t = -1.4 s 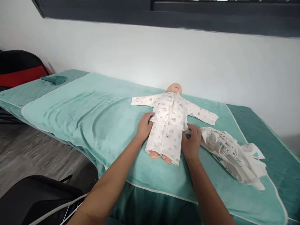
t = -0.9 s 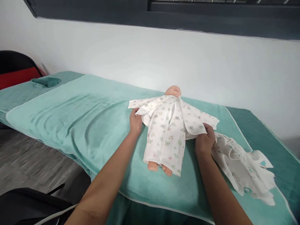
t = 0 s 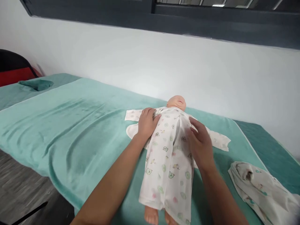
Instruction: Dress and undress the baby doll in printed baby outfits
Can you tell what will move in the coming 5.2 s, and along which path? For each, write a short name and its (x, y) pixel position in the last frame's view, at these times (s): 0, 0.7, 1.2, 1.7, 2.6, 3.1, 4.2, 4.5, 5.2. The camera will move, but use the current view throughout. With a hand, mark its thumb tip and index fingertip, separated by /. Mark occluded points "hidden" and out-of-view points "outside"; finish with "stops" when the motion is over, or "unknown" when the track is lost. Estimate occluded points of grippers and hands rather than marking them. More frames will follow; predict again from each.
baby doll with white cloth body: (172, 128) (172, 128) (172, 128) (175, 130) (181, 124) (173, 123) (166, 122) (162, 119) (158, 114)
white baby shirt with pastel animal print: (183, 125) (149, 130) (146, 130) (147, 131) (149, 132) (146, 131) (192, 139) (194, 143) (196, 141)
left hand: (159, 115)/(157, 111) (148, 107)/(148, 109) (148, 107)/(148, 109) (146, 107)/(145, 109) (143, 113)/(149, 106) (138, 111)/(142, 107) (181, 117)/(185, 115) (193, 126)/(193, 126) (186, 112)/(190, 112)
right hand: (189, 129)/(191, 120) (201, 127)/(194, 116) (155, 113)/(156, 112) (154, 117)/(155, 115) (151, 111)/(151, 110) (177, 108)/(172, 107) (201, 124)/(199, 122) (201, 125)/(197, 122) (208, 128)/(206, 123)

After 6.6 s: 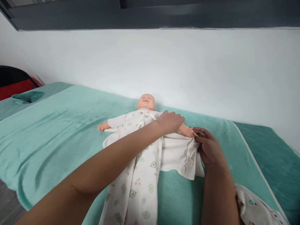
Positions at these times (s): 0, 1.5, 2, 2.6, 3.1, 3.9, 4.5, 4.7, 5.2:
baby doll with white cloth body: (140, 124) (142, 137) stops
white baby shirt with pastel animal print: (179, 153) (175, 163) stops
white baby pants with pastel animal print: (136, 178) (129, 184) (130, 189) (132, 192) (125, 202) (121, 211) (121, 222) (121, 224) (117, 222)
left hand: (174, 123)/(178, 123) (147, 123)/(141, 129) (133, 127)/(128, 137) (128, 156)/(122, 151) (122, 162)/(119, 154) (117, 193)/(112, 182) outside/(114, 201) outside/(117, 197) (110, 223)/(116, 203)
right hand: (193, 139)/(194, 129) (148, 132)/(152, 121) (149, 138)/(156, 142) (148, 166)/(156, 164) (142, 174)/(151, 170) (130, 211)/(142, 204) outside/(137, 215) outside/(139, 213) outside/(139, 224)

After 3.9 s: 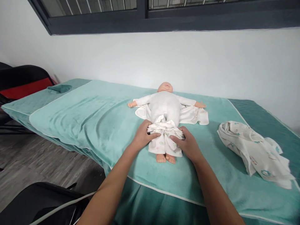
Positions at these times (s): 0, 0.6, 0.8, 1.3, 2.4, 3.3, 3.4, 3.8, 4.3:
white baby pants with pastel animal print: (165, 136) (167, 137) (168, 136) (165, 136) (179, 153) (167, 162) (166, 162) hidden (135, 144)
left hand: (159, 130)/(153, 128) (165, 165)/(160, 131) (165, 156)/(162, 129) (160, 142)/(160, 134) (144, 197)/(178, 130) (145, 115)/(126, 113) (142, 98)/(122, 105) unknown
right hand: (171, 134)/(176, 134) (167, 162)/(176, 136) (166, 153)/(176, 136) (170, 141)/(176, 142) (199, 166)/(174, 142) unknown

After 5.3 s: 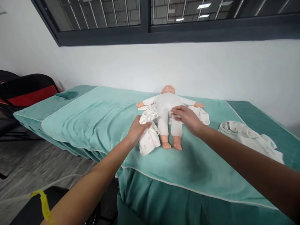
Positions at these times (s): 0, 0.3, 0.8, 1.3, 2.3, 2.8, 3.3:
baby doll with white cloth body: (169, 108) (169, 108) (173, 105) (145, 92) (131, 99) stops
white baby shirt with pastel animal print: (197, 116) (197, 116) (197, 116) (197, 116) (174, 115) (173, 121) (211, 117)
white baby pants with pastel animal print: (149, 134) (149, 125) (149, 125) (149, 125) (149, 125) (178, 132) (199, 131)
left hand: (151, 121)/(147, 116) (162, 113)/(160, 108) (170, 104)/(170, 106) (141, 90)/(143, 96) (141, 120)/(138, 114) (167, 121)/(172, 123) (200, 110)/(203, 98)
right hand: (172, 110)/(172, 110) (176, 96)/(182, 92) (170, 92)/(173, 93) unknown

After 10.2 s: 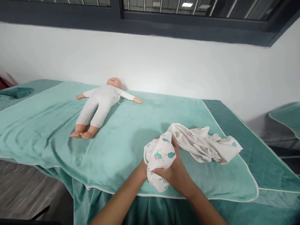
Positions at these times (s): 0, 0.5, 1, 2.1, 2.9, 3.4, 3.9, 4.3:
white baby shirt with teal print: (204, 144) (196, 142) (161, 124) (151, 120) (160, 139) (155, 143) (157, 132) (156, 128)
white baby pants with teal print: (159, 159) (227, 178) (243, 158) (221, 141) stops
left hand: (169, 152)/(167, 153) (176, 129)/(171, 121) (151, 103)/(150, 100) (136, 100)/(143, 93) (123, 118)/(126, 113) (143, 126)/(143, 122) (145, 117)/(144, 110) (148, 113)/(144, 109)
right hand: (151, 166)/(160, 139) (237, 153)/(242, 154) (251, 140)/(252, 133) (176, 103)/(166, 97) (185, 116)/(183, 112) (160, 129)/(165, 123) (162, 118)/(165, 115) (161, 114)/(165, 111)

